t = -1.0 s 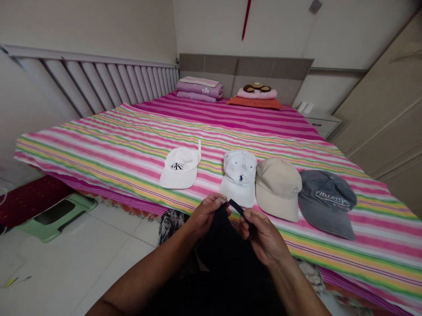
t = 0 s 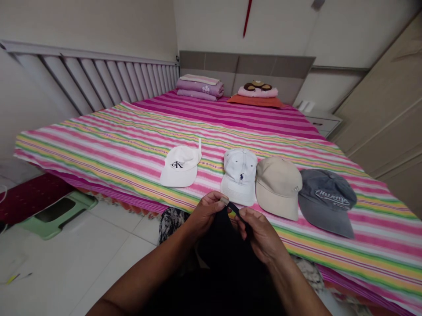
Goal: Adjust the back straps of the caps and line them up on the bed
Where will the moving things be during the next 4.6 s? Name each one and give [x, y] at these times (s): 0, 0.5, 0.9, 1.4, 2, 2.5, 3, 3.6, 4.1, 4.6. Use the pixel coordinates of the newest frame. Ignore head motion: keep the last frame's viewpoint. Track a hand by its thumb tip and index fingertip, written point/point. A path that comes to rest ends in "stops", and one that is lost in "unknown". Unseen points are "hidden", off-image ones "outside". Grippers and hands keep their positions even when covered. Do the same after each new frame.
left hand: [225, 204]/[224, 200] [228, 209]/[228, 203] [230, 212]/[230, 205] [229, 212]/[229, 206] [225, 207]/[230, 207] [226, 210]/[231, 210] [224, 209]/[228, 210] [228, 214]/[232, 213] [221, 214]/[228, 215] [223, 216]/[222, 216]
right hand: [238, 209]/[241, 222] [236, 209]/[240, 221] [235, 212]/[241, 222] [236, 217]/[240, 214] [236, 211]/[239, 214] [233, 212]/[236, 224] [233, 216]/[236, 226] [232, 216]/[237, 225] [230, 219]/[236, 227] [234, 214]/[236, 223]

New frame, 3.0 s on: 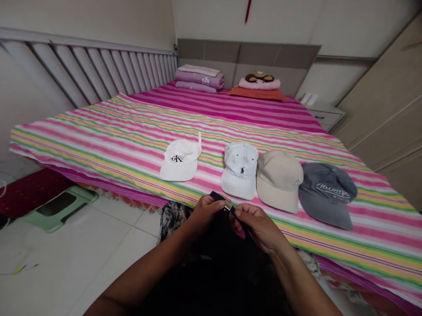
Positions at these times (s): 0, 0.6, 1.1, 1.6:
left hand: [225, 202]/[229, 203] [229, 207]/[233, 207] [222, 208]/[229, 208] [224, 209]/[223, 209]

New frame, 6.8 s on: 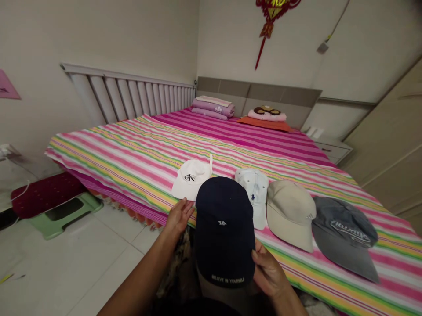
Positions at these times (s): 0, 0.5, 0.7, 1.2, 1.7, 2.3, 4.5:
navy baseball cap: [224, 230] [220, 173] [217, 169] [216, 178] [216, 182] [221, 183] [221, 183]
white CK baseball cap: [191, 178] [159, 169] [141, 169] [155, 172] [163, 173] [183, 173] [287, 278]
left hand: [188, 199]/[187, 199] [158, 191]/[153, 184] [143, 194]/[137, 186] [152, 197]/[147, 188] [157, 199]/[150, 189] [172, 209]/[167, 193] [233, 229]/[241, 232]
right hand: [251, 255]/[239, 232] [227, 186]/[229, 177] [220, 179]/[223, 174] [218, 191]/[219, 191] [221, 197]/[220, 199] [226, 204]/[223, 207] unknown

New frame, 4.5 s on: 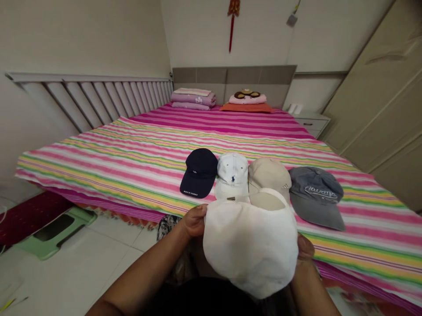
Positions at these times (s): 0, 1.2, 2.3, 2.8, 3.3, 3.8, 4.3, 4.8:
white CK baseball cap: [251, 241] [227, 258] stops
left hand: [207, 211]/[216, 212] [229, 218]/[228, 220] [230, 214]/[228, 207] [222, 208]/[222, 203] [221, 211]/[222, 205] [223, 214]/[223, 207] [224, 217]/[224, 208] [226, 222]/[226, 211]

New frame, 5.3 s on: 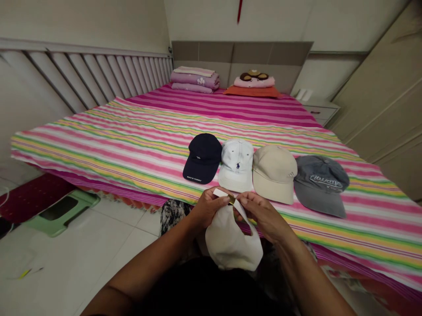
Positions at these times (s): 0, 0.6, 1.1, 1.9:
left hand: [231, 199]/[231, 196] [232, 203]/[232, 199] [221, 196]/[229, 198] [231, 209]/[233, 210]

